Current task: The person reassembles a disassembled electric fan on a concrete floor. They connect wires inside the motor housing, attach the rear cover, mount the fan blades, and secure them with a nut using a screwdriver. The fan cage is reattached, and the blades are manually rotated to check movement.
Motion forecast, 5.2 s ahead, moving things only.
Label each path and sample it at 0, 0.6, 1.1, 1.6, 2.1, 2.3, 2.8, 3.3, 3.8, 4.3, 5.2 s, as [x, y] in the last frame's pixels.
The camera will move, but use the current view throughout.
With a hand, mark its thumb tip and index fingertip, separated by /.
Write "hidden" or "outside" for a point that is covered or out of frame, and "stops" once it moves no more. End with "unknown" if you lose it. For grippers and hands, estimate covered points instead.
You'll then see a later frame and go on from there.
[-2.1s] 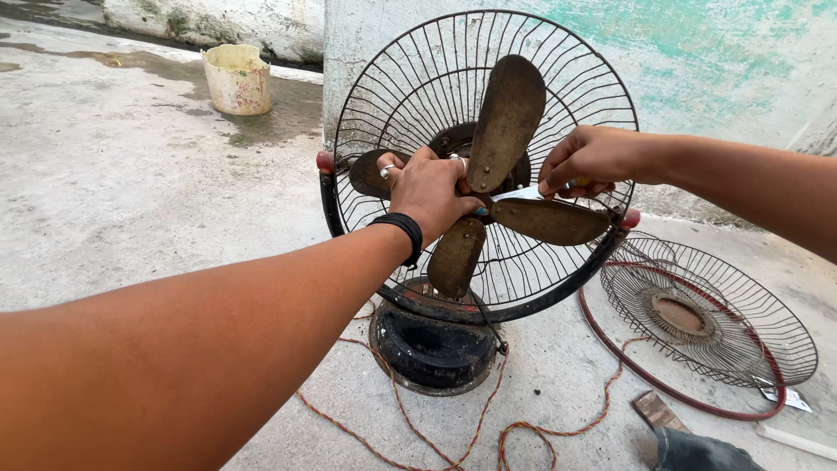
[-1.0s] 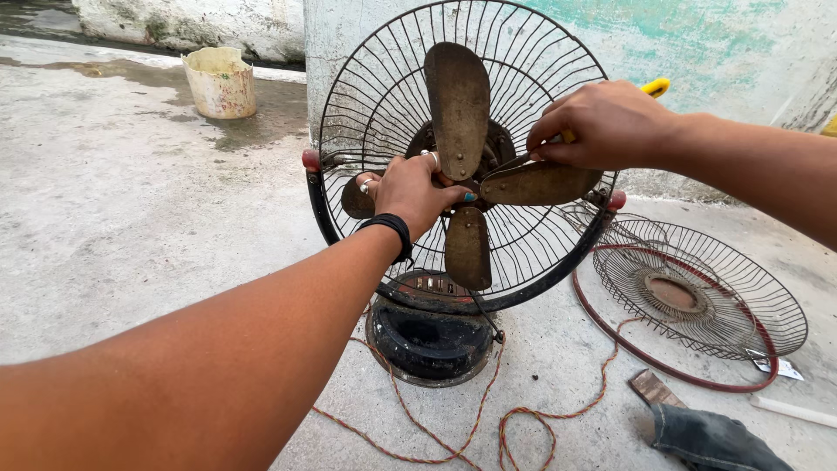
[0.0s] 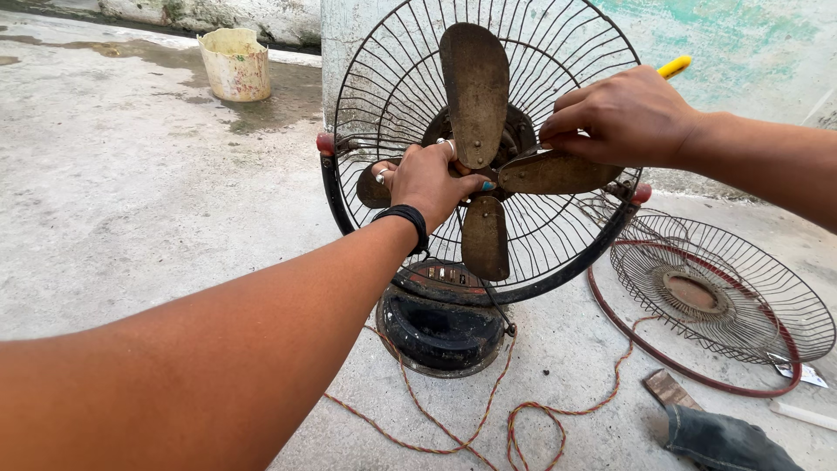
yellow-handled knife: [592, 114] [593, 122] [599, 124] [585, 103] [579, 106] [577, 103] [578, 107] [584, 110] [585, 123] [676, 75] [652, 438]
left hand: [487, 182]/[469, 176] [490, 183]/[468, 174] [487, 182]/[471, 174] [487, 182]/[469, 173] [486, 180]/[468, 173] [486, 180]/[470, 171] [485, 184]/[468, 177] [486, 183]/[466, 172] [482, 182]/[468, 171] [482, 187]/[456, 156] [473, 184]/[461, 170]
right hand: [556, 146]/[553, 140] [549, 150]/[549, 154] [553, 146]/[550, 144] [551, 137]/[547, 134] [551, 143]/[543, 131] [548, 145]/[537, 132] [548, 143]/[536, 133] [545, 143]/[540, 132] [551, 154]/[545, 144] [605, 83]/[618, 74] [499, 186]/[507, 164]

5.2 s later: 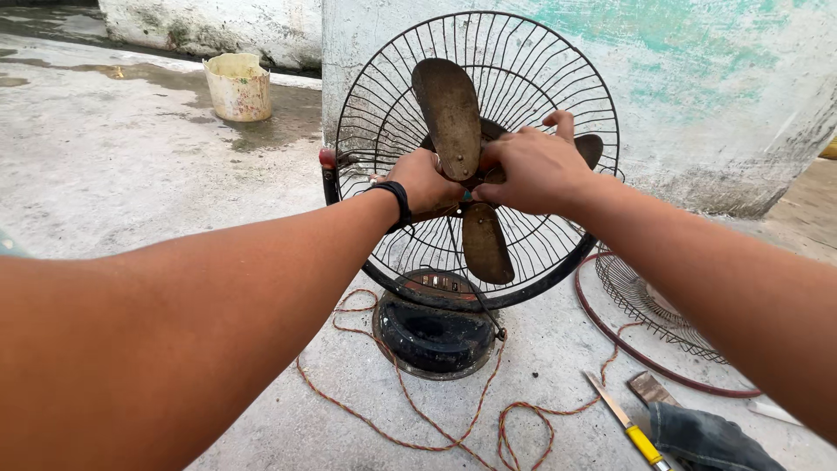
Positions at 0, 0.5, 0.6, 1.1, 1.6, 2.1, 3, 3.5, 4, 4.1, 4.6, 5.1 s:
left hand: [461, 196]/[450, 184] [462, 198]/[430, 128] [462, 196]/[437, 134] [458, 203]/[438, 143] [457, 198]/[441, 146] [451, 211]/[425, 170] [451, 208]/[427, 156] [449, 152]/[439, 128] [446, 183]/[428, 160] [444, 186]/[429, 161] [443, 189]/[436, 159] [444, 187]/[431, 169]
right hand: [483, 197]/[490, 177] [486, 201]/[513, 130] [489, 199]/[503, 148] [487, 197]/[500, 157] [484, 196]/[494, 157] [493, 202]/[509, 149] [503, 201]/[516, 152] [550, 170]/[561, 164] [496, 188]/[510, 145] [492, 191]/[503, 147] [484, 190]/[495, 156] [486, 190]/[496, 155]

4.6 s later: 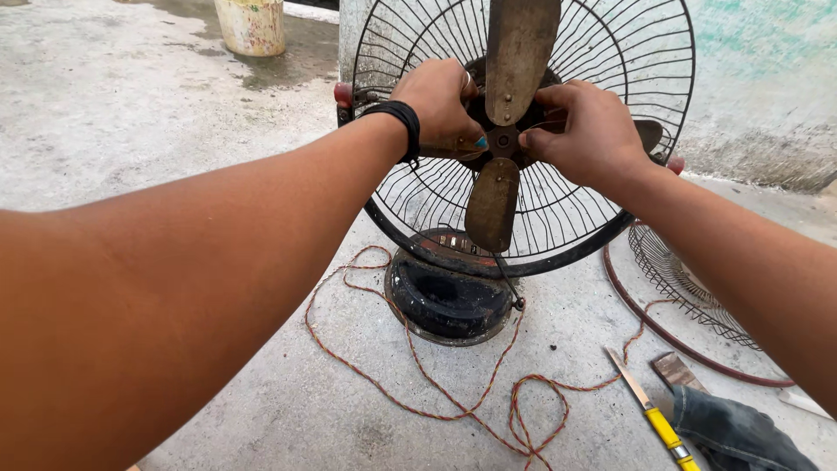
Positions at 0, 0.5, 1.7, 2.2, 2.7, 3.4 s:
left hand: [474, 136]/[467, 99] [475, 134]/[461, 112] [657, 258]/[649, 253] [618, 293]/[614, 282] [513, 307]/[498, 316] [426, 261]/[415, 272]
right hand: [524, 139]/[541, 98] [527, 139]/[542, 96] [673, 265]/[682, 262] [660, 364]/[669, 343] [614, 339]/[607, 328] [586, 266]/[578, 268]

